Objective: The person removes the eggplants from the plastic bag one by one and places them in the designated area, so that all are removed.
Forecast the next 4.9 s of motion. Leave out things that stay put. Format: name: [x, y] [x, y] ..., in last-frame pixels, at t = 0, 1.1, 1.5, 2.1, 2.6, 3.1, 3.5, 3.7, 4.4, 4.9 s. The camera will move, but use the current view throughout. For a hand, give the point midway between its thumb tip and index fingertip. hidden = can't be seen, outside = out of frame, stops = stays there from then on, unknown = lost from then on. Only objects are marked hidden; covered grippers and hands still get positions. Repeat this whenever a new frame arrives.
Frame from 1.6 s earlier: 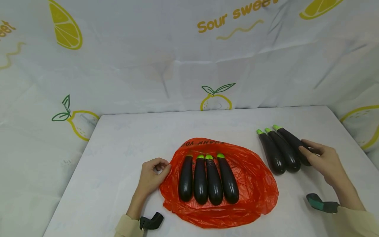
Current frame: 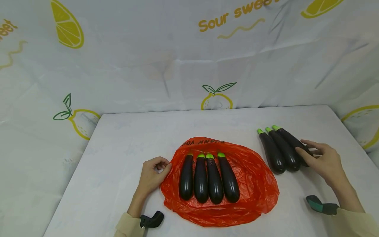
right hand: [305, 146] [302, 146] [288, 150] [270, 157] [259, 161] [245, 169] [237, 175] [234, 178] [229, 189] [233, 187]

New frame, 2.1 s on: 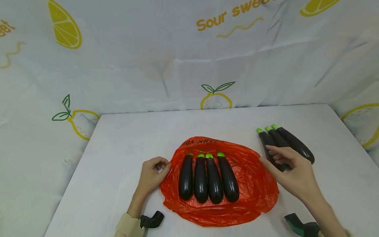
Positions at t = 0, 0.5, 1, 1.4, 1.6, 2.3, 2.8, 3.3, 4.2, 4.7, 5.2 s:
dark purple eggplant: [229, 178] [229, 178] [229, 178] [229, 178] [229, 178] [228, 178] [230, 176] [232, 174] [232, 170] [232, 170] [234, 173]
right hand: [270, 156] [259, 160] [245, 168] [236, 175] [233, 178] [229, 188] [232, 187] [237, 181] [239, 176] [240, 177] [242, 180]

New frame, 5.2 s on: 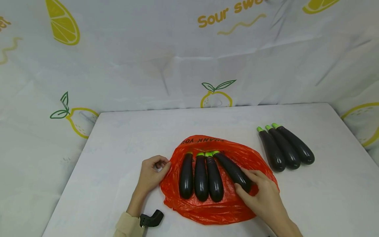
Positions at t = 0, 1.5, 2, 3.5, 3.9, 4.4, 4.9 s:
dark purple eggplant: [234, 172] [233, 173] [235, 172] [249, 162] [254, 158] [266, 153] [276, 147]
right hand: [242, 179] [244, 185] [246, 183] [263, 173] [268, 169] [280, 164] [291, 159]

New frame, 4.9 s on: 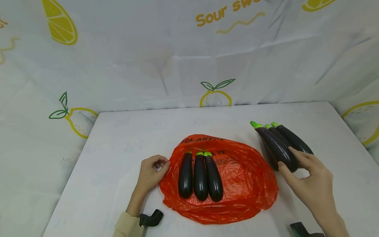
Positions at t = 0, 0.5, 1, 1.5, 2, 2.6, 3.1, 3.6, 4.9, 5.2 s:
dark purple eggplant: [276, 146] [287, 139] [300, 134] [310, 131] [308, 135] [306, 137] stops
right hand: [291, 158] [302, 151] [317, 143] [328, 138] [326, 143] [325, 145] [324, 145] [323, 145] [317, 144] [308, 145]

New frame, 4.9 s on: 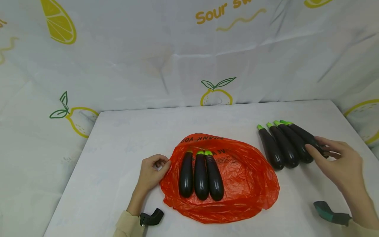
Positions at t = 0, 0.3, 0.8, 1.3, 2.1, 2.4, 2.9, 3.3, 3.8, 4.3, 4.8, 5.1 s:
right hand: [319, 143] [310, 144] [290, 149] [275, 154] [260, 162] [254, 164] [243, 167] [235, 169] [224, 174] [220, 176] [216, 178] [217, 178]

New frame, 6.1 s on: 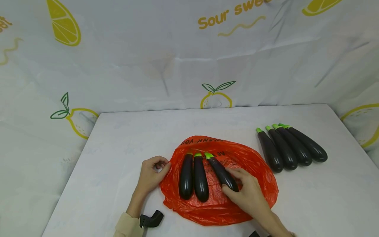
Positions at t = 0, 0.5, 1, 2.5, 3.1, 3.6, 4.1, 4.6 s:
dark purple eggplant: [223, 174] [221, 175] [224, 174] [229, 172] [239, 166] [251, 161] [265, 153] [277, 149]
right hand: [228, 178] [224, 179] [228, 178] [234, 176] [245, 171] [257, 166] [273, 159] [285, 154]

